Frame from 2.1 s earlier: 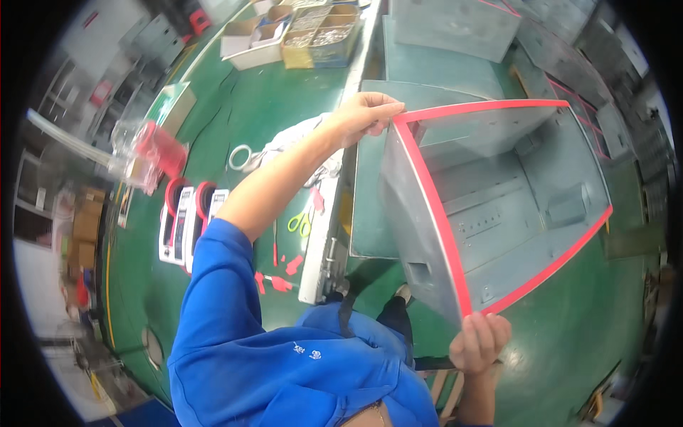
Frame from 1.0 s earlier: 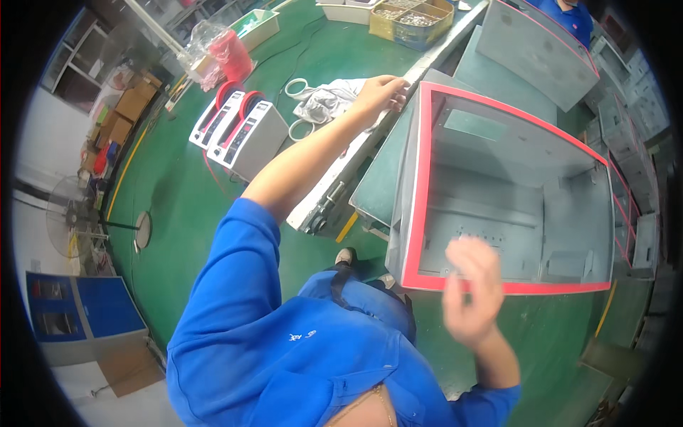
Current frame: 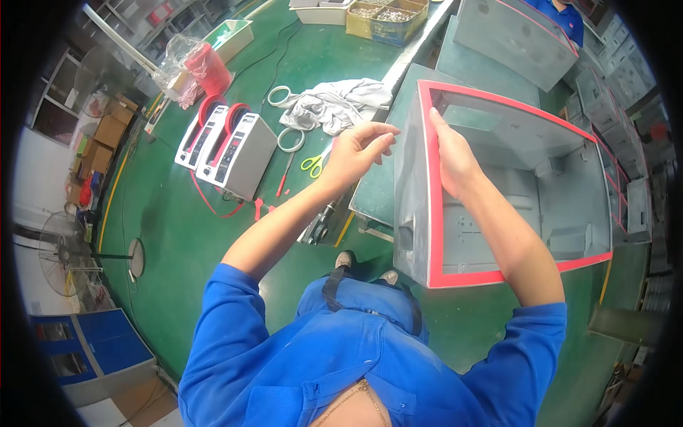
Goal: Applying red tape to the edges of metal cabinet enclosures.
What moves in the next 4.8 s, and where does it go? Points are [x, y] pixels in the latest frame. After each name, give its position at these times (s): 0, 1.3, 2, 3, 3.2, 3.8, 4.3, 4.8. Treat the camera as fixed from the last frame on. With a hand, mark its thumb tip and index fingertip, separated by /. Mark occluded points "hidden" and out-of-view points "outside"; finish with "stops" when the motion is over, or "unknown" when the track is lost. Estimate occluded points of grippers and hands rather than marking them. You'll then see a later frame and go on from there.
left hand: [390, 139]/[399, 132] [398, 101]/[426, 83] [411, 213]/[440, 193] [416, 300]/[430, 294] [409, 293]/[420, 288] [391, 112]/[386, 88] [411, 79]/[411, 62] [421, 109]/[432, 88]
right hand: [434, 109]/[409, 119] [526, 233]/[523, 201] [525, 242]/[526, 211] [372, 95]/[391, 70] [362, 111]/[387, 79] [384, 279]/[389, 247] [409, 260]/[410, 237] [393, 180]/[389, 153]

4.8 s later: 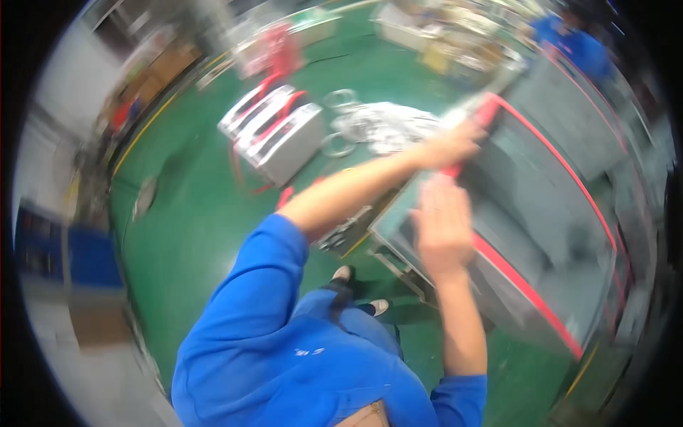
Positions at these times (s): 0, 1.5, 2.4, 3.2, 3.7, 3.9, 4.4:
red tape strip: hidden [306, 279] [477, 385] [584, 313] [582, 310] [580, 317] [589, 312]
left hand: [468, 157]/[483, 141] [293, 287]/[296, 282] [447, 377]/[450, 369] [525, 347]/[530, 341] [518, 374]/[519, 368] [515, 378]/[515, 374] [537, 374]/[534, 374]
right hand: [424, 211]/[430, 186] [291, 297]/[294, 284] [506, 399]/[508, 398] [615, 292]/[617, 290] [615, 279]/[613, 275] [615, 278]/[614, 273] [618, 260]/[616, 256]

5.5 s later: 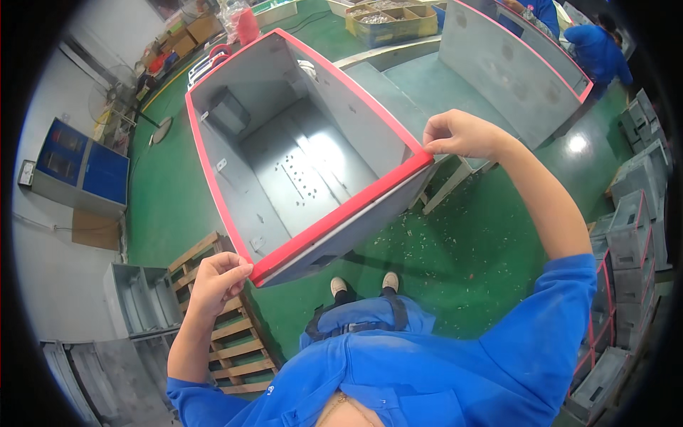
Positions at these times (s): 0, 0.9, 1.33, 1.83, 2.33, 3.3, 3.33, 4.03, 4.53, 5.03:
left hand: [249, 267]/[244, 270] [249, 272]/[243, 274] [249, 273]/[244, 276] [250, 273]/[245, 275] [250, 275]/[246, 276] [257, 271]/[258, 274] [257, 270]/[258, 274] [259, 273]/[262, 274] stops
right hand: [430, 150]/[434, 150] [430, 155]/[429, 154] [430, 156]/[429, 153] [428, 152]/[429, 148] [433, 154]/[429, 151] [437, 147]/[438, 148] [437, 148]/[439, 147] [441, 143]/[439, 140] stops

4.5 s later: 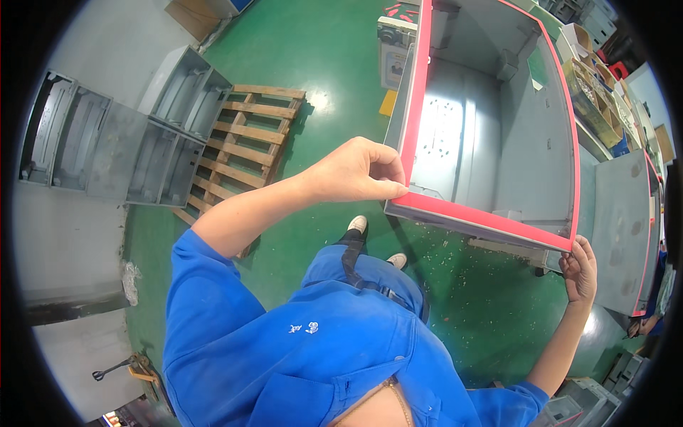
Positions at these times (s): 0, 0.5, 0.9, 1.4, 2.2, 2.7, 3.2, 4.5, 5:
red tape strip: [488, 221] [487, 221] [487, 221] [479, 223] [501, 242] [500, 236] [499, 219] [503, 224] [504, 222]
left hand: [402, 191]/[396, 192] [400, 194]/[396, 194] [399, 196]/[395, 192] [390, 186]/[404, 170] [384, 215]/[401, 216] [378, 212]/[396, 216] [366, 200]/[377, 185] [384, 199]/[379, 189] [382, 199]/[378, 190]
right hand: [576, 243]/[575, 238] [576, 244]/[575, 237] [576, 244]/[574, 239] [575, 243]/[570, 238] [574, 261]/[565, 258] [564, 263]/[567, 245] [559, 241]/[560, 234] [570, 244]/[571, 238] [570, 242]/[570, 238]

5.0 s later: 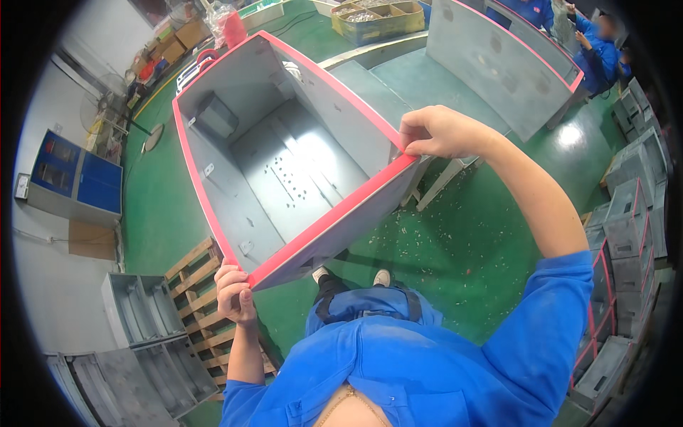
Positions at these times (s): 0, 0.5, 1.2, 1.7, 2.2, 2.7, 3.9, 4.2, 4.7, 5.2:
red tape strip: [333, 216] [333, 217] [334, 215] [330, 216] [331, 217] [333, 225] [322, 228] stops
left hand: [249, 291]/[247, 286] [249, 290]/[246, 285] [250, 291]/[247, 285] [244, 293]/[242, 284] [254, 298]/[247, 282] [270, 298]/[269, 290] [342, 200]/[365, 211] [343, 207]/[366, 213] [345, 209]/[366, 208] [307, 204]/[328, 181]
right hand: [413, 150]/[412, 147] [412, 151]/[412, 146] [422, 139]/[425, 137] [403, 148]/[402, 147] [412, 147]/[412, 147] [433, 150]/[429, 151] [440, 211]/[432, 203] [426, 207]/[420, 196] [385, 206]/[377, 180] [372, 228]/[355, 193]

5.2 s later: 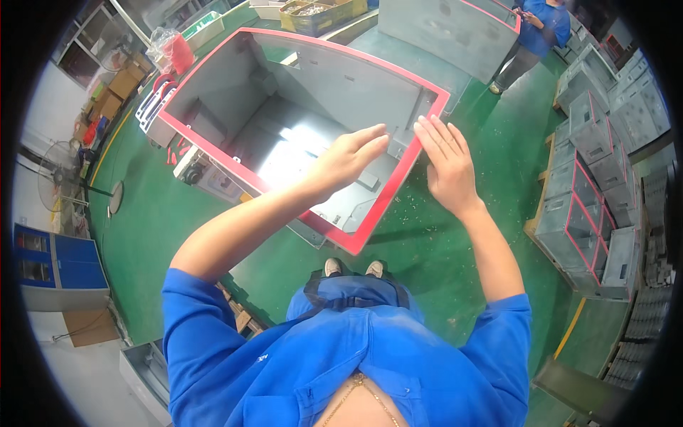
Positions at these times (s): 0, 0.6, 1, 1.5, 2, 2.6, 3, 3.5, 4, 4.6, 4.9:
red tape strip: [401, 171] [401, 171] [401, 171] [401, 171] [401, 171] [401, 171] [401, 171] [401, 171] [401, 171] [413, 150] [424, 165]
left hand: [385, 145]/[384, 129] [367, 260]/[375, 227] [365, 256]/[373, 226] [332, 257]/[336, 237] [347, 256]/[352, 248] [353, 260]/[360, 250] [291, 295]/[295, 288] [210, 223]/[208, 214] [155, 118]/[153, 106] [159, 115]/[179, 102] [161, 119]/[182, 107]
right hand: [435, 156]/[419, 128] [429, 158]/[418, 131] [448, 117]/[443, 90] [357, 264]/[348, 242] [443, 124]/[438, 100] [426, 163]/[418, 137] [376, 261]/[373, 232] [352, 247]/[382, 214] [426, 108]/[463, 97] [375, 192]/[422, 173] [384, 248]/[403, 230]

